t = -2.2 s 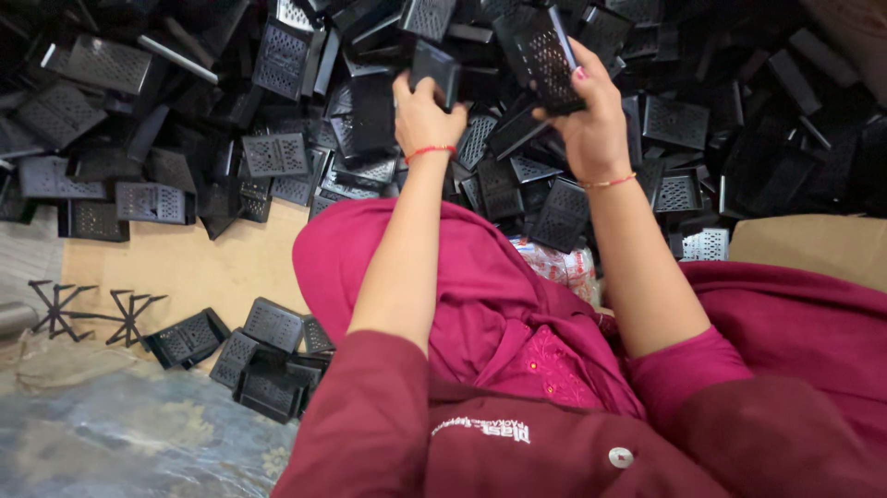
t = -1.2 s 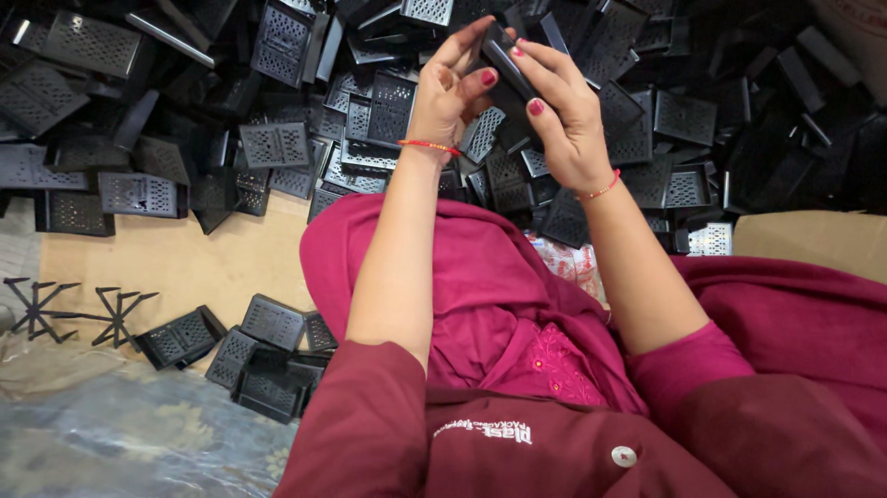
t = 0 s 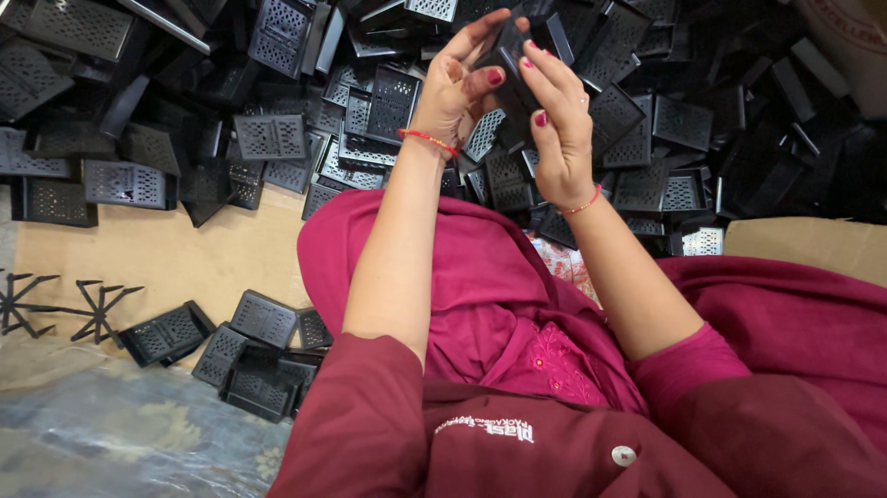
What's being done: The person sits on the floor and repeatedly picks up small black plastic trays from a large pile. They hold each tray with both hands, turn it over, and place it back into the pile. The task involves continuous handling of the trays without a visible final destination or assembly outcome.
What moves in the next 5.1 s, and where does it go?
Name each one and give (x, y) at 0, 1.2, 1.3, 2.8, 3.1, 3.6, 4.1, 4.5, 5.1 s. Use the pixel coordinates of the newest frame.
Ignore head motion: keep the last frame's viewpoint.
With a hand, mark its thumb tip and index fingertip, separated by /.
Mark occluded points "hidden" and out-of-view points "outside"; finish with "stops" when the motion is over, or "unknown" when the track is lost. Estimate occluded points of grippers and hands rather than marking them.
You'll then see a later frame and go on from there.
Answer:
black perforated plastic tray: hidden hidden hidden hidden hidden (473, 52) (475, 38) (490, 65) (515, 65)
black perforated plastic tray: hidden hidden hidden hidden hidden (505, 53) (602, 63) (522, 65) (550, 55)
left hand: (498, 75)/(504, 12) (481, 61)/(487, 33) (471, 51)/(483, 32) (331, 48)/(369, 25) (315, 69)/(353, 41) (438, 18)/(446, 21) (476, 49)/(474, 11) (446, 26)/(502, 6) (509, 67)/(507, 8)
right hand: (538, 112)/(524, 65) (504, 134)/(518, 61) (510, 129)/(529, 65) unknown

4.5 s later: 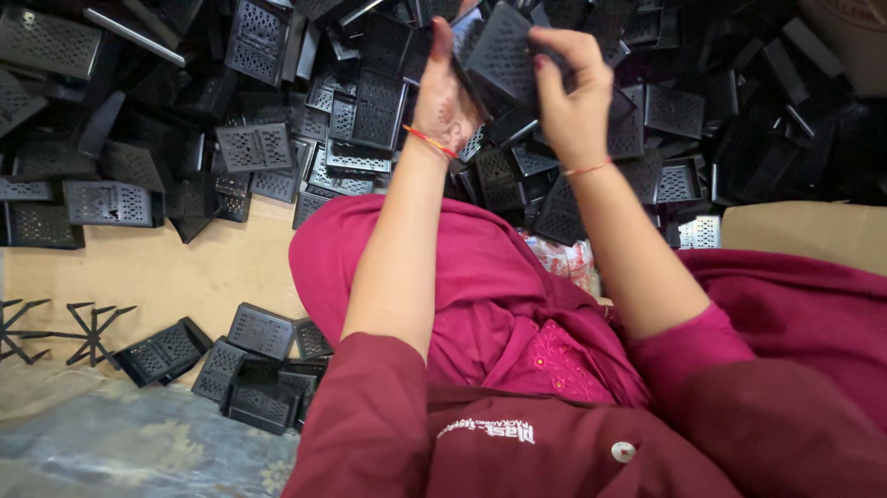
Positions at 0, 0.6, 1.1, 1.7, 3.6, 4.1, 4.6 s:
black perforated plastic tray: (474, 58) (500, 57) (495, 39) (476, 60) hidden hidden hidden
black perforated plastic tray: (507, 57) (534, 46) (516, 36) (483, 56) hidden hidden hidden
black perforated plastic tray: hidden hidden hidden hidden (473, 89) (473, 89) (477, 115)
left hand: (426, 20)/outside (494, 60)/outside (504, 81)/(487, 5) (416, 34)/(455, 26) (398, 21)/(416, 29) (362, 25)/(378, 25) unknown
right hand: (539, 62)/(541, 27) (532, 87)/(535, 23) (525, 91)/(515, 39) (505, 98)/(516, 49) (520, 85)/(524, 62) (509, 106)/(493, 85) (496, 148)/(486, 113)

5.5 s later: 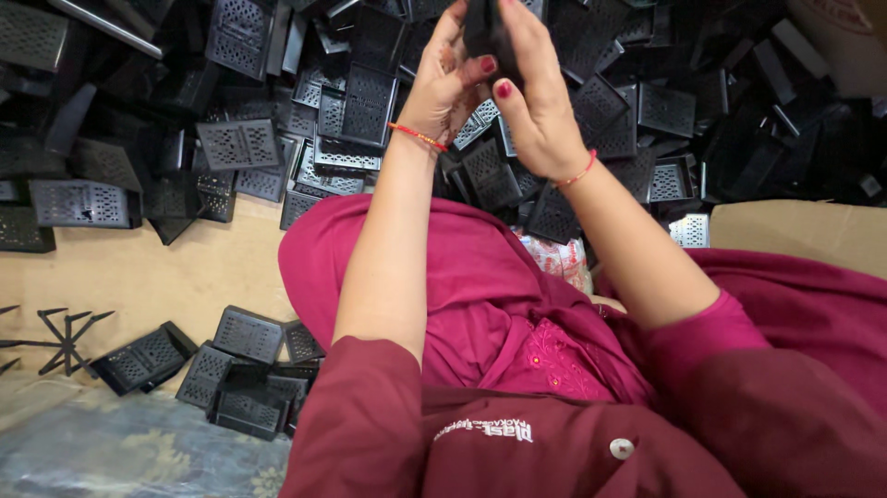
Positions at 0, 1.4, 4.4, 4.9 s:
left hand: (489, 66)/outside (506, 100)/(494, 2) unknown
right hand: (499, 81)/(511, 10) (517, 88)/(512, 29) (477, 96)/(480, 91) (433, 135)/(424, 103)

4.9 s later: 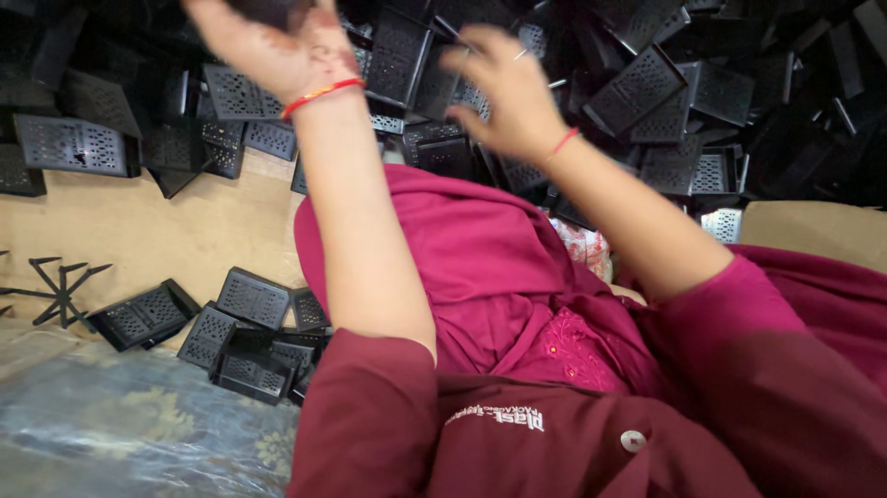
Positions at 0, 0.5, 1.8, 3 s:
right hand: (467, 97)/(463, 59) (462, 100)/(473, 31) (561, 64)/outside (552, 62)/outside

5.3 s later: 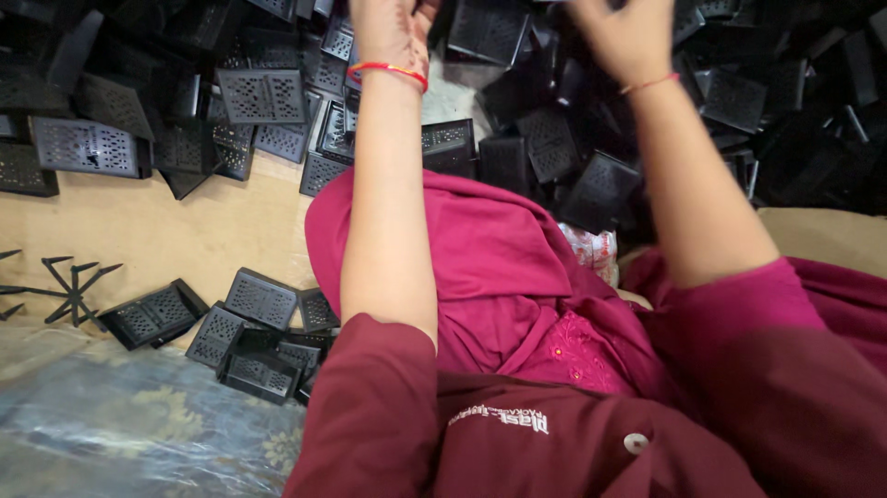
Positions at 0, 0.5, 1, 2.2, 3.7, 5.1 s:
black perforated plastic tray: hidden (498, 42) hidden (501, 58) (566, 55) (535, 52)
black perforated plastic tray: hidden hidden hidden (515, 51) (582, 55) (541, 36)

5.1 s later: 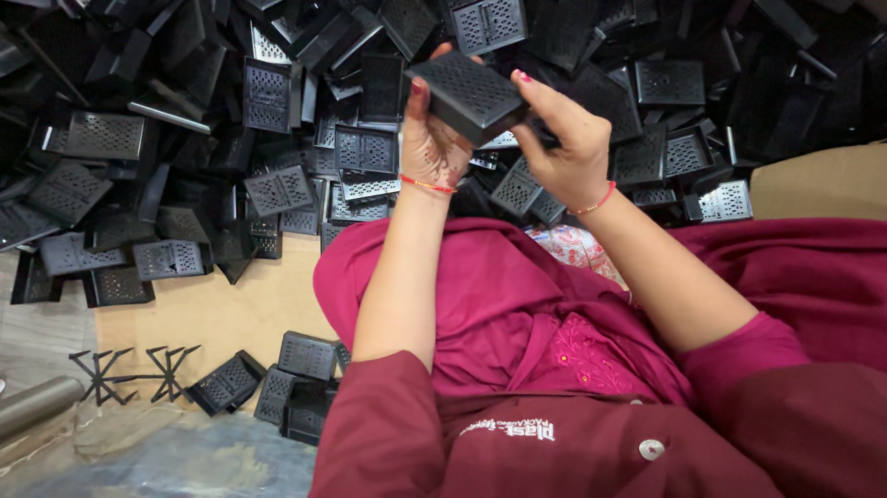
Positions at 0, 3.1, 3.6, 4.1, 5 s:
black perforated plastic tray: hidden (417, 149) (473, 123) (542, 102) (518, 70)
right hand: (515, 124)/(518, 80) (422, 194)/(415, 184) (481, 161)/(470, 156) (578, 94)/(573, 69) (541, 62)/(543, 43)

